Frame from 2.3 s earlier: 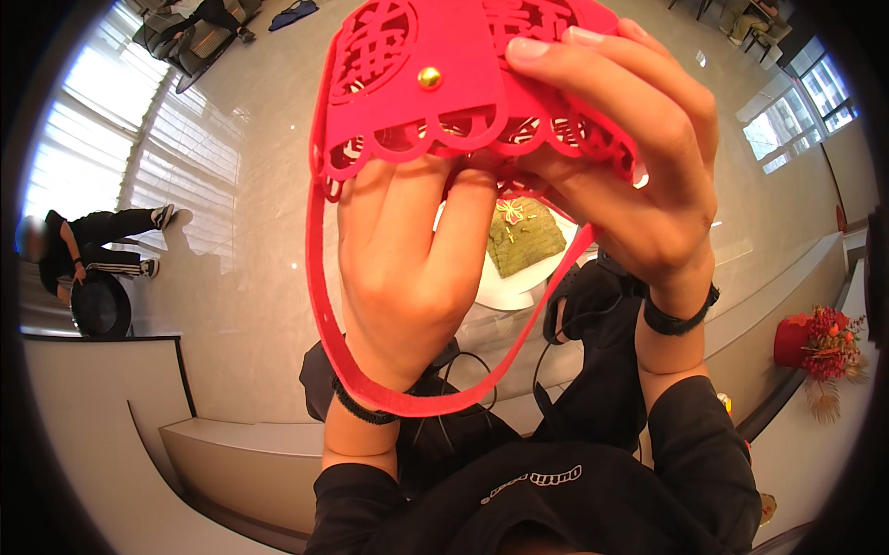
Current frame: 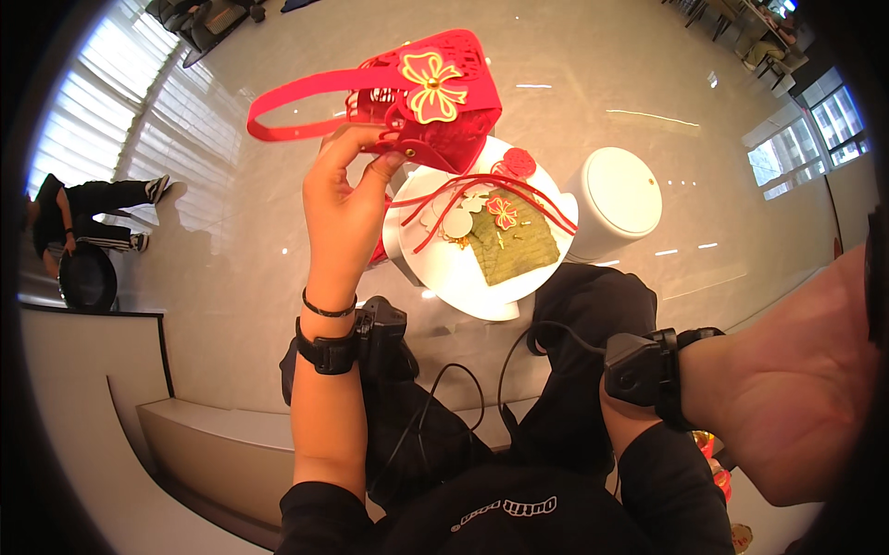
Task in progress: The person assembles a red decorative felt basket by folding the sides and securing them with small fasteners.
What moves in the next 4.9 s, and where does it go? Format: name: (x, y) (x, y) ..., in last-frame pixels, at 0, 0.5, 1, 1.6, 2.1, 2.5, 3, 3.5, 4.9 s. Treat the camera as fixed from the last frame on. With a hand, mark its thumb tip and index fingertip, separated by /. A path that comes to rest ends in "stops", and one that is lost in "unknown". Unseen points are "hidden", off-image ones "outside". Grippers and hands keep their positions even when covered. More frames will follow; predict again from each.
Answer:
red felt basket with handle and bow: (428, 104) (449, 106) (475, 105) (434, 146) (409, 145) (409, 148) (672, 141) (638, 179) (638, 179)
left hand: (395, 157)/(393, 135) (406, 167)/(424, 152) (399, 140)/(342, 91) (392, 163)/(378, 111) (311, 136)/(391, 102) (319, 138)/(381, 98) (296, 135)/(366, 103) (282, 133)/(340, 100) (378, 263)/(379, 261)

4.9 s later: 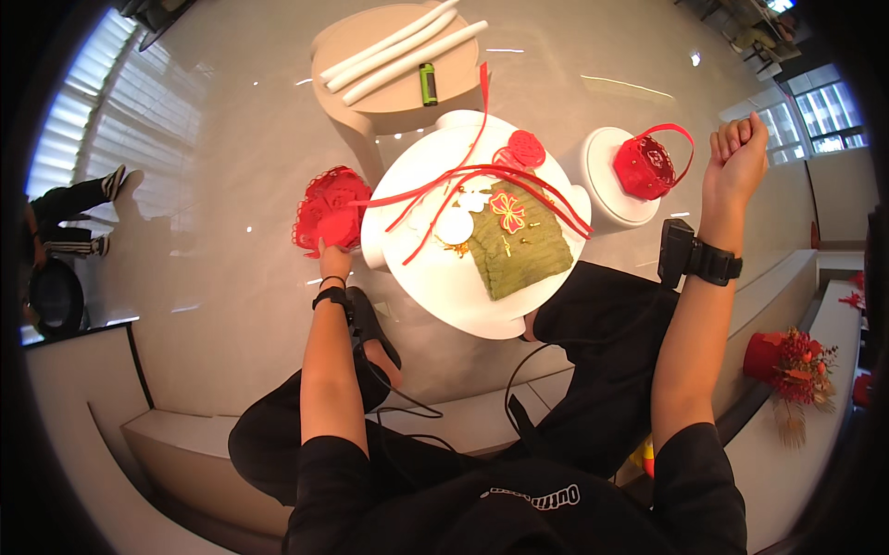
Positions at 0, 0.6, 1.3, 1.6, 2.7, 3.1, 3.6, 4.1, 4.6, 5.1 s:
petal-shaped red felt basket sheet: (333, 215) (235, 188) (459, 46) (421, 190) (483, 230) (476, 251) (472, 254) (466, 244) (470, 237) (472, 186)
left hand: (344, 255)/(346, 252) (213, 189)/(215, 160) (378, 202)/(389, 155) (286, 128)/(269, 92) (423, 165)/(432, 169) (430, 169)/(438, 173) (424, 167)/(434, 167) (424, 159)/(431, 156) (396, 139)/(408, 142) (355, 115)/(392, 113)
right hand: (751, 111)/(742, 137) (743, 96)/(731, 120) (569, 48)/(560, 29) (520, 84)/(522, 75) (496, 152)/(481, 145) (491, 157)/(475, 152) (481, 170)/(466, 156) (475, 144)/(472, 130) (487, 128)/(480, 125) (543, 83)/(531, 75)

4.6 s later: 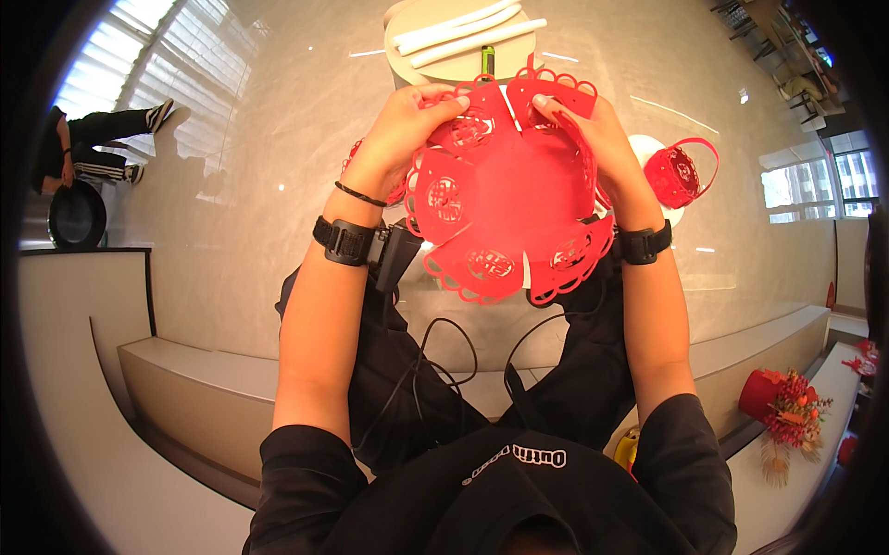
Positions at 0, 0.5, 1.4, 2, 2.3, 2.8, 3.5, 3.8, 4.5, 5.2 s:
petal-shaped red felt basket sheet: (510, 194) (520, 149) (509, 250) (511, 236) (509, 234) (510, 232) (509, 225) (511, 226) (513, 226) (367, 146)
left hand: (464, 95)/(472, 102) (437, 66)/(464, 74) (486, 157)/(483, 151) (495, 155)/(493, 156) (487, 150)/(489, 158) (480, 142)/(487, 151) (484, 144)/(496, 150) (485, 145)/(498, 150) (498, 151)/(493, 152) (320, 72)/(313, 64)
right hand: (541, 100)/(534, 98) (591, 74)/(583, 67) (538, 152)/(533, 151) (520, 156)/(530, 158) (517, 155)/(532, 150) (522, 148)/(522, 145) (518, 146)/(529, 133) (517, 152)/(526, 132) (519, 148)/(527, 151) (525, 178)/(525, 172)

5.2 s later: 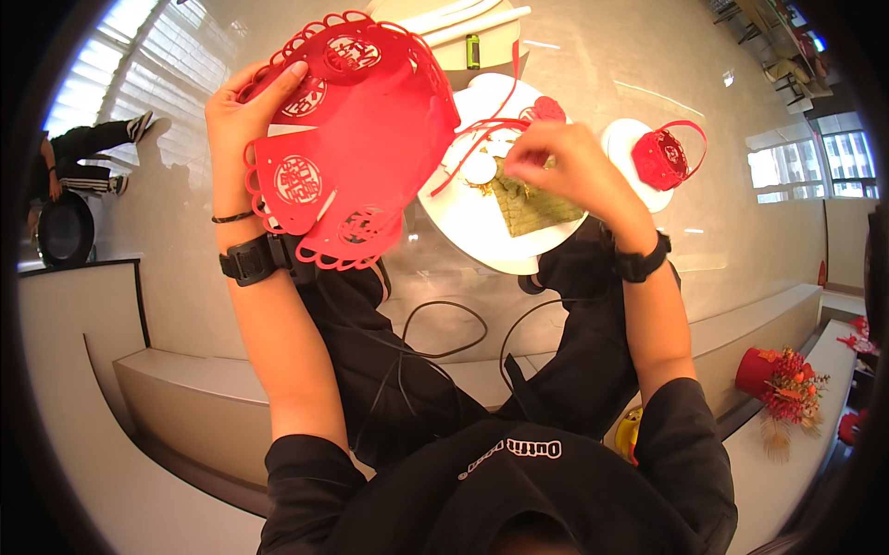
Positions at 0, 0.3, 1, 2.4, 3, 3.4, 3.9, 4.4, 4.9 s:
petal-shaped red felt basket sheet: (354, 139) (371, 160) (471, 140) (555, 206) (537, 217) (531, 202) (534, 190) stops
small gold fastener: hidden (476, 186) (576, 80) hidden (560, 141) (538, 110) hidden hidden hidden
left hand: (304, 66)/(296, 58) (322, 83)/(316, 77) (389, 115)/(436, 87) (529, 199)/(540, 164) (509, 133)/(521, 111) (498, 108)/(501, 87) (510, 119)/(520, 90) (495, 110)/(510, 86) (493, 104)/(514, 82)
right hand: (516, 165)/(516, 158) (492, 198)/(490, 192) (584, 89)/(578, 72) (591, 190)/(597, 173) (595, 163)/(573, 93) (563, 128)/(546, 55) (581, 114)/(571, 72) (589, 120)/(584, 66) (576, 117)/(563, 77)

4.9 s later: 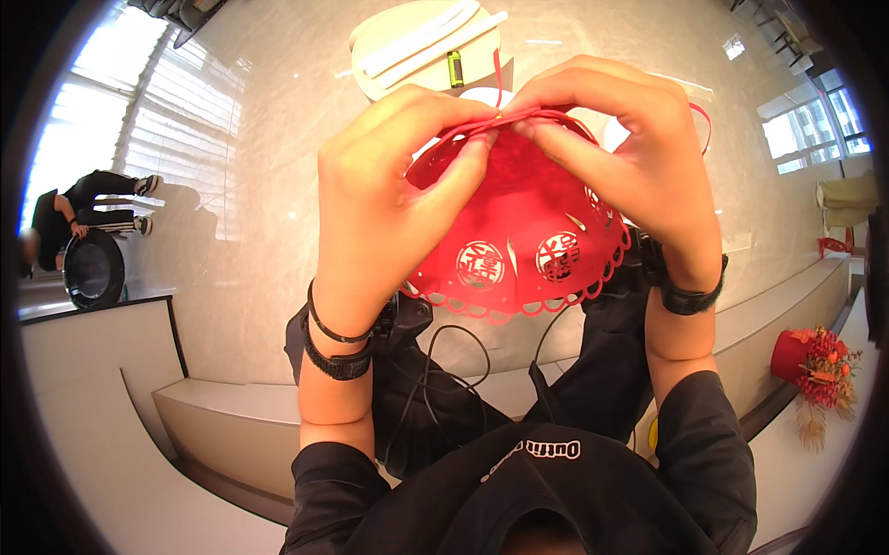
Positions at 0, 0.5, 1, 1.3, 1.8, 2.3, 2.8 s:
petal-shaped red felt basket sheet: (514, 215) (458, 151) (475, 118) (545, 203) (529, 220) (524, 240) (505, 230)
left hand: (459, 133)/(476, 108) (335, 100)/(328, 77) (322, 101)/(308, 67) (434, 124)/(430, 114) (472, 147)/(471, 131) (479, 141)/(483, 124) (451, 120)/(450, 113)
right hand: (545, 131)/(523, 93) (538, 127)/(566, 97) (595, 69)/(591, 50) (591, 85)/(582, 56) (538, 106)/(533, 87) (529, 134)/(521, 109) (518, 120)/(514, 78)

